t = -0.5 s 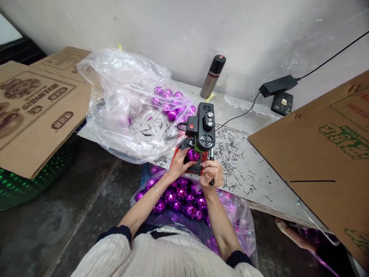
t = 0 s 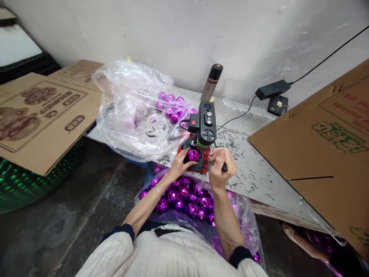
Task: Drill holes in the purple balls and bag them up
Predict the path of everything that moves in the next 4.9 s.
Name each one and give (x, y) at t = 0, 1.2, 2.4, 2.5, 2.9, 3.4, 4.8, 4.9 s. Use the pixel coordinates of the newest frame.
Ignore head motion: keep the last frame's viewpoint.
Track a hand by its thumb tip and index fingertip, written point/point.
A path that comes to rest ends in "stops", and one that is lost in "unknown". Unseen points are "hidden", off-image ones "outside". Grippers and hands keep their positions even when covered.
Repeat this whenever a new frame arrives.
black drill press lever: (224, 165) (217, 171) (221, 168) (221, 168) (220, 168) (215, 170) (208, 172) (213, 172)
purple faceted ball: (193, 155) (149, 137) stops
purple faceted ball: (134, 123) (131, 121) (193, 153) stops
left hand: (196, 164)/(192, 150) (142, 117)/(135, 118) (195, 160)/(193, 148) (196, 161)/(193, 149) (197, 157)/(192, 146) stops
right hand: (218, 155)/(210, 163) (215, 159)/(206, 166) (216, 155)/(209, 163) (216, 155)/(209, 163) (215, 156)/(209, 163) (211, 163)/(205, 167) (208, 167)/(202, 170) (212, 163)/(205, 168)

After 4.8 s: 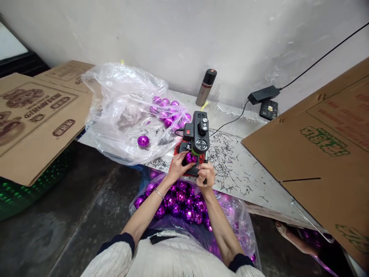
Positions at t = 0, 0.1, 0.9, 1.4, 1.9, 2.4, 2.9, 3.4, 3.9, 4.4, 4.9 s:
black drill press lever: (205, 177) (209, 177) (213, 176) (212, 176) (216, 174) (219, 173) (218, 173) (218, 173) (215, 175) (209, 176) (209, 176)
purple faceted ball: (191, 158) (191, 157) (134, 136) stops
purple faceted ball: (168, 122) (168, 122) (168, 122) (170, 121) (171, 152) (186, 159) (188, 158) stops
left hand: (193, 162)/(189, 151) (194, 162)/(190, 151) (141, 129)/(142, 126) (172, 126)/(171, 119) (173, 153)/(171, 143) (190, 164)/(185, 152) (191, 164)/(187, 151) (193, 164)/(189, 151) stops
right hand: (204, 171)/(198, 174) (208, 168)/(202, 173) (210, 166)/(203, 172) (209, 166)/(202, 173) (212, 162)/(204, 170) (213, 159)/(206, 168) (212, 160)/(206, 168) (212, 160)/(206, 167) (210, 164)/(204, 170) (206, 171)/(200, 173) (207, 172)/(200, 174)

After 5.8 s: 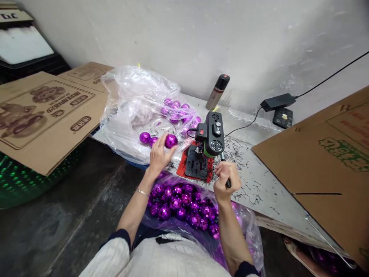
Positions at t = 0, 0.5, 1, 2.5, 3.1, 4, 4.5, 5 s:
black drill press lever: (227, 180) (227, 181) (225, 181) (224, 182) (219, 183) (229, 181) (225, 181) (225, 181)
purple faceted ball: (174, 118) (174, 118) (172, 122) (199, 162) (199, 162) (194, 182) hidden hidden
left hand: (177, 148)/(169, 135) (172, 126)/(171, 123) (173, 117)/(172, 117) (202, 169)/(197, 155) (202, 169)/(198, 156) (198, 194)/(194, 172) (173, 120)/(172, 118) (177, 127)/(172, 118)
right hand: (224, 168)/(215, 176) (223, 170)/(216, 177) (221, 170)/(214, 177) (220, 172)/(213, 176) (217, 178)/(210, 178) (226, 167)/(217, 173) (222, 171)/(214, 177) (220, 170)/(213, 176)

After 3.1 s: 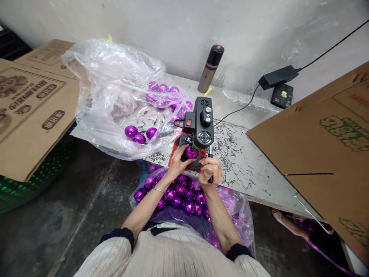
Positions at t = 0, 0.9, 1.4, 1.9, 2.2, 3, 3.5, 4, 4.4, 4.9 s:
black drill press lever: (210, 175) (220, 175) (216, 174) (216, 174) (216, 175) (216, 175) (222, 170) (222, 172) stops
purple faceted ball: (191, 152) (186, 174) hidden hidden hidden hidden hidden hidden hidden hidden
purple faceted ball: (161, 103) (161, 103) (161, 103) (157, 109) (165, 148) (173, 153) (182, 147) (189, 153) (191, 150) (174, 150)
left hand: (195, 159)/(189, 146) (191, 185)/(186, 163) (160, 108)/(159, 105) (164, 116)/(159, 106) (170, 154)/(172, 144) (178, 157)/(174, 145) (184, 148)/(181, 139) (192, 160)/(188, 146) (193, 159)/(189, 144) (177, 150)/(175, 144)
right hand: (207, 170)/(201, 170) (217, 160)/(207, 166) (212, 163)/(205, 170) (210, 163)/(204, 169) (211, 162)/(205, 169) (212, 163)/(204, 169) (216, 157)/(209, 166) (215, 158)/(208, 167) (215, 159)/(208, 167) (213, 160)/(207, 167)

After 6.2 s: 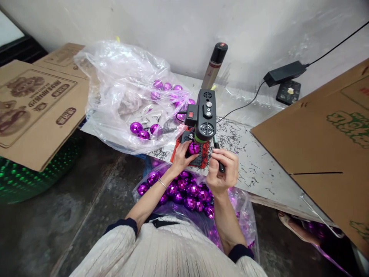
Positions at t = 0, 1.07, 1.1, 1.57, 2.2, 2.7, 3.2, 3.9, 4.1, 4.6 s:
black drill press lever: (220, 161) (211, 168) (211, 167) (210, 168) (217, 166) (216, 166) (215, 166) (223, 163) (221, 164) (220, 165)
purple faceted ball: (180, 117) (180, 117) (180, 117) (180, 117) (180, 117) (180, 117) (181, 117) (185, 146) (188, 146) (194, 148)
left hand: (198, 154)/(193, 142) (199, 154)/(194, 143) (199, 154)/(194, 143) (199, 155)/(193, 142) (194, 194)/(193, 171) (173, 111)/(173, 112) (186, 120)/(183, 113) (188, 148)/(184, 139) (192, 151)/(187, 140) (197, 155)/(191, 141)
right hand: (211, 160)/(211, 155) (206, 163)/(202, 166) (206, 163)/(202, 166) (207, 163)/(202, 165) (214, 152)/(207, 161) (212, 154)/(205, 163) (211, 154)/(205, 163) (216, 147)/(211, 158) (215, 149)/(208, 156) (214, 151)/(207, 158)

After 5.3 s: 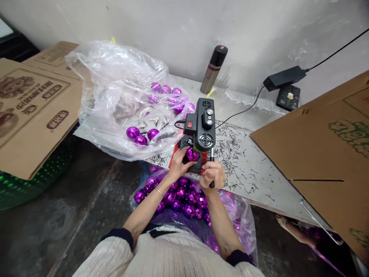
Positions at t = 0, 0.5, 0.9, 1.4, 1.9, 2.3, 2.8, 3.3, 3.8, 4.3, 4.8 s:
purple faceted ball: (153, 98) (153, 98) (153, 98) (153, 98) (154, 100) (156, 102) (172, 142) (189, 152) (193, 154) stops
left hand: (196, 162)/(190, 147) (196, 161)/(190, 146) (196, 159)/(190, 145) (194, 196)/(192, 175) (156, 103)/(157, 103) (160, 104)/(159, 106) (171, 140)/(171, 130) (191, 157)/(186, 145) (196, 160)/(191, 146) stops
right hand: (207, 173)/(202, 175) (208, 173)/(202, 174) (208, 171)/(201, 174) (213, 164)/(205, 172) (212, 168)/(204, 174) (210, 167)/(203, 174) (212, 164)/(205, 172) (213, 165)/(205, 172) (212, 166)/(205, 172) (208, 172)/(202, 174) (208, 173)/(202, 173)

